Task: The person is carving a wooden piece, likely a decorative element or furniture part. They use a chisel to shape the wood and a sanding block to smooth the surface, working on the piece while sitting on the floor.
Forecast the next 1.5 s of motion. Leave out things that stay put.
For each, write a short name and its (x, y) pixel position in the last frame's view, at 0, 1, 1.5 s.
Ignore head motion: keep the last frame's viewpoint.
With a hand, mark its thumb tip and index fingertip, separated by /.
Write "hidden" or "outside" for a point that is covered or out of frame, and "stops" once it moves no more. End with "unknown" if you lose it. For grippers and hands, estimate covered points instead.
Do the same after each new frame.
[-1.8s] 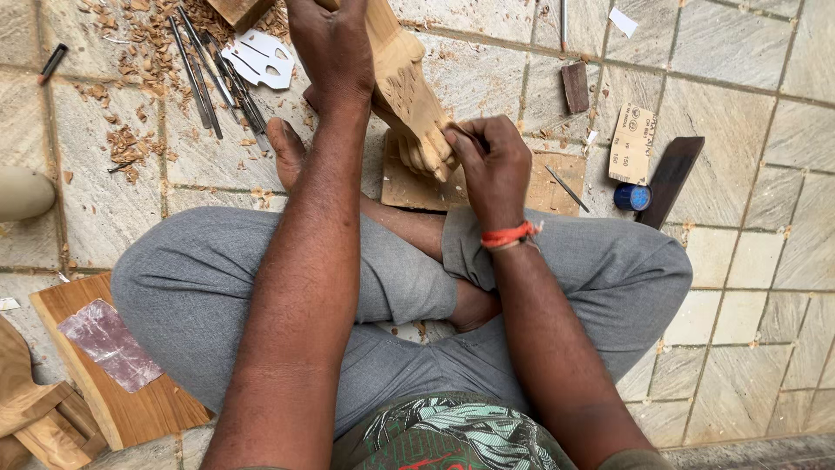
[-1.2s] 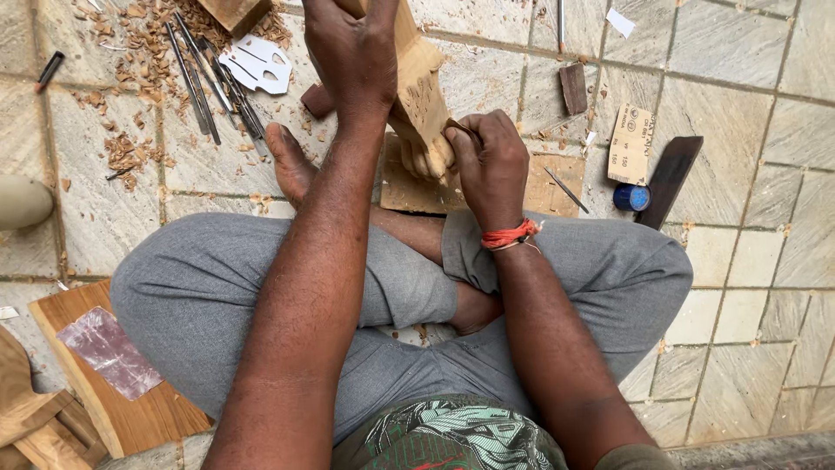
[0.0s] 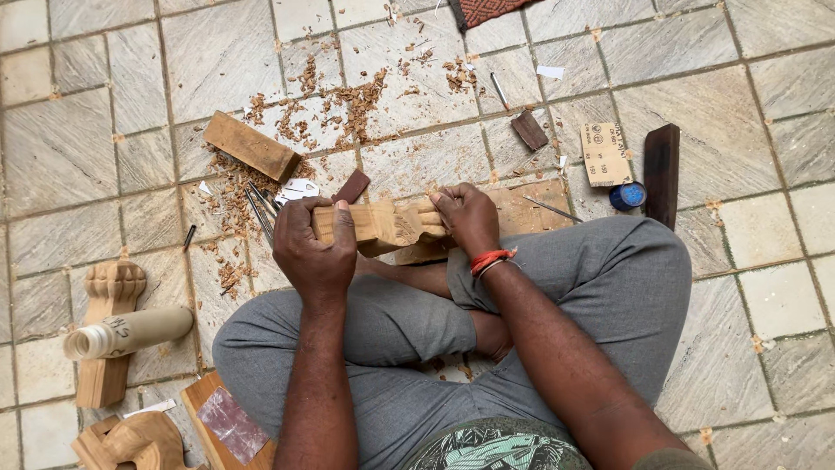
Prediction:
carved wooden lion-paw furniture leg: (372, 225) (367, 222) (358, 200)
left hand: (342, 205)/(328, 209) (335, 209)/(325, 211) (335, 179)/(319, 163)
right hand: (438, 196)/(442, 201) (421, 179)/(428, 194) (455, 179)/(453, 178)

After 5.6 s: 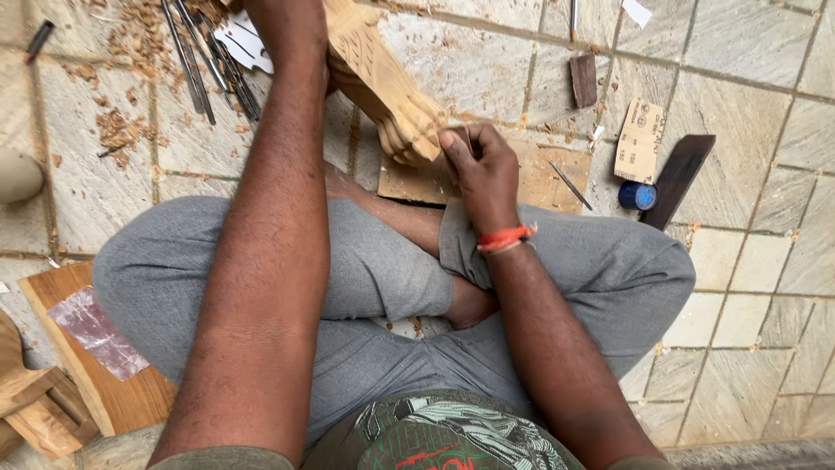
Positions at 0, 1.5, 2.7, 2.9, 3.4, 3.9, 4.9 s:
carved wooden lion-paw furniture leg: (361, 55) (388, 54) (391, 45) (391, 47) (380, 39) (376, 35) (379, 51)
small folded maroon sandpaper piece: (457, 136) (448, 130) (472, 121) (453, 123) (453, 119) (450, 110) (452, 135)
left hand: outside (398, 30)/(336, 1) (398, 29)/outside (399, 32)/outside (397, 24)/outside (395, 26)/outside (393, 29)/(330, 1)
right hand: (444, 130)/(449, 138) (436, 123)/(449, 131) (461, 108)/(462, 121) (442, 117)/(448, 125) (442, 111)/(456, 122) (440, 111)/(451, 121) (450, 121)/(448, 130)

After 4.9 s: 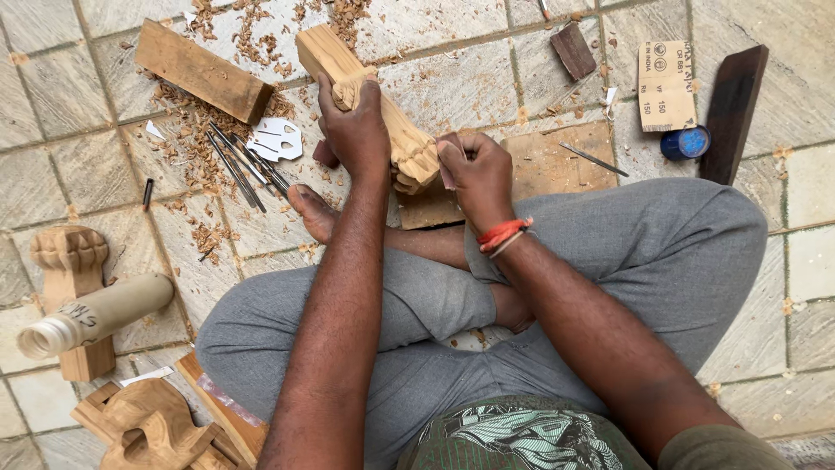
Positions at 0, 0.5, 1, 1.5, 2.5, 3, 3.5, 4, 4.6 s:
carved wooden lion-paw furniture leg: (368, 102) (365, 97) (362, 101) (360, 94) (359, 95) (358, 93) (364, 96) (366, 90) (416, 93)
small folded maroon sandpaper piece: (449, 157) (442, 148) (444, 163) (438, 138) (429, 157) (412, 146) (433, 166) (474, 166) (493, 176)
left hand: (371, 81)/(316, 77) (367, 79)/(314, 75) (363, 77)/(309, 73) (368, 79)/(314, 72) (371, 79)/(314, 72) (374, 78)/(316, 75) (371, 79)/(314, 71) (377, 76)/(323, 70) (422, 74)/(398, 74)
right hand: (442, 144)/(444, 153) (440, 143)/(440, 151) (438, 142)/(438, 153) (436, 142)/(439, 152) (422, 156)/(433, 159) (411, 156)/(428, 158) (414, 154)/(434, 157) (468, 172)/(485, 168) (492, 163)/(497, 156)

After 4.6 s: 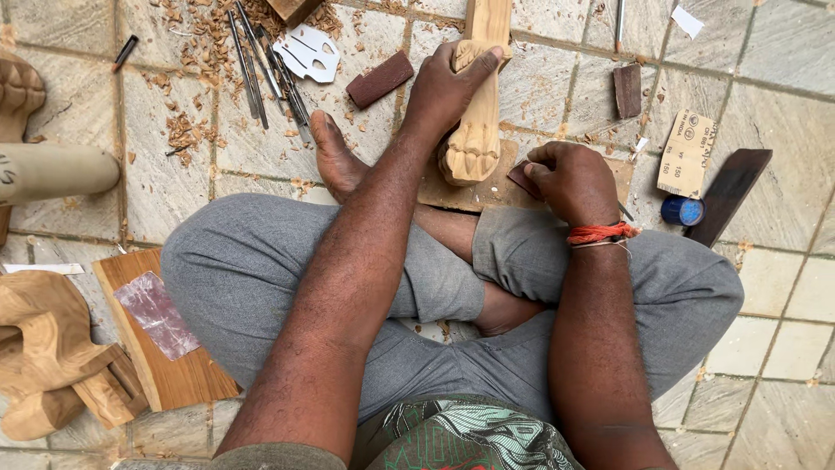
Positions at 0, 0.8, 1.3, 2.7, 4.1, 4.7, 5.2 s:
carved wooden lion-paw furniture leg: (480, 72) (463, 70) (463, 70) (479, 79) (486, 93) (486, 91) (480, 84)
thin metal carving chisel: (624, 210) (624, 210) (624, 210) (486, 130) (480, 125) (467, 118) (461, 109)
left hand: (495, 56)/(458, 47) (413, 145)/(408, 135) (423, 96)/(413, 83) (487, 91)/(456, 91) (486, 85)/(463, 97) (481, 82)/(464, 88) (476, 83)/(458, 94)
right hand: (529, 166)/(533, 162) (632, 61)/(633, 56) (619, 173)/(634, 167) (485, 135)/(481, 128) (474, 125)/(483, 119) (475, 124)/(473, 120) (470, 121)/(470, 119)

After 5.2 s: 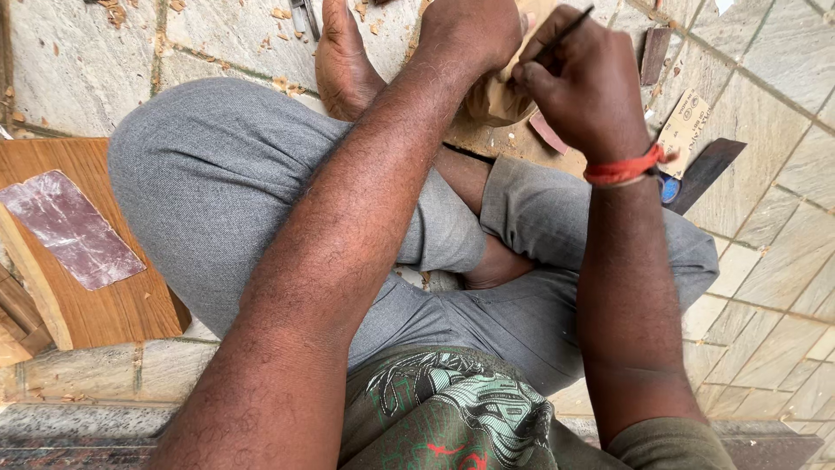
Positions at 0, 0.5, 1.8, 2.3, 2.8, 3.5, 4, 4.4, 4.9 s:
carved wooden lion-paw furniture leg: (530, 20) (529, 33) (529, 38) (529, 36) (528, 40) (525, 22) outside outside outside
small folded maroon sandpaper piece: (548, 132) (548, 132) (548, 132) (548, 132) (548, 132) (548, 132) (548, 132) (581, 106) (543, 97)
thin metal carving chisel: (552, 44) (569, 62) (561, 57) (550, 57) (548, 75) (635, 75) (627, 73) stops
left hand: (524, 17)/(491, 25) (524, 16)/(496, 18) (522, 13)/(496, 20) (521, 17)/(494, 17) (526, 23)/(497, 21) (524, 28)/(491, 25) (534, 15)/(497, 18) (528, 14)/(495, 3) (527, 14)/(488, 13)
right hand: (528, 63)/(531, 60) (528, 71)/(544, 66) (527, 62)/(545, 58) (523, 63)/(533, 63) (514, 72)/(527, 72) (582, 83)/(600, 64) (560, 132)/(579, 114) (576, 99)/(562, 105) (529, 99)/(534, 103)

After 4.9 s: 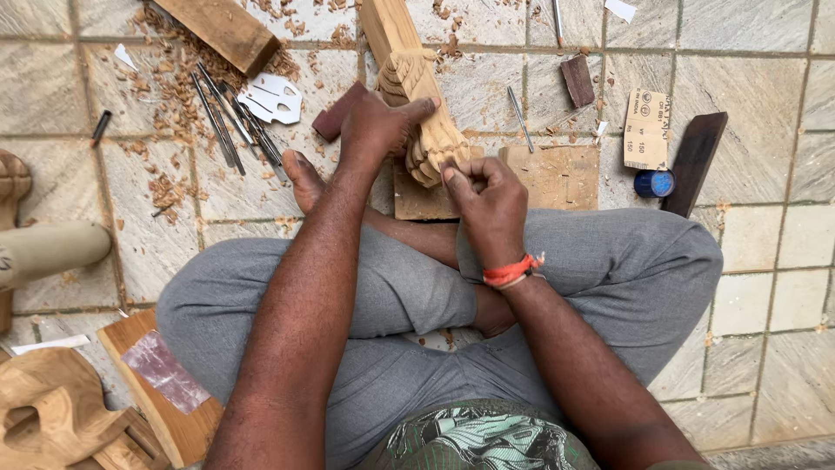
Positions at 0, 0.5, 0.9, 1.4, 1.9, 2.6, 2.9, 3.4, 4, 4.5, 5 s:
carved wooden lion-paw furniture leg: (411, 81) (398, 82) (400, 89) (397, 79) (399, 87) (397, 92) (396, 93) (393, 82) stops
small folded maroon sandpaper piece: (455, 167) (445, 144) (445, 158) (447, 146) (446, 168) (448, 167) (446, 167) (441, 134) (449, 142) (460, 134) (452, 166)
right hand: (449, 171)/(457, 172) (440, 161)/(451, 168) (439, 158)/(450, 166) (438, 161)/(449, 163) (436, 161)/(447, 166) (433, 155)/(445, 156) (436, 159)/(448, 161) (438, 150)/(448, 154) (437, 143)/(455, 151) (454, 133)/(461, 138) (446, 183)/(444, 160)

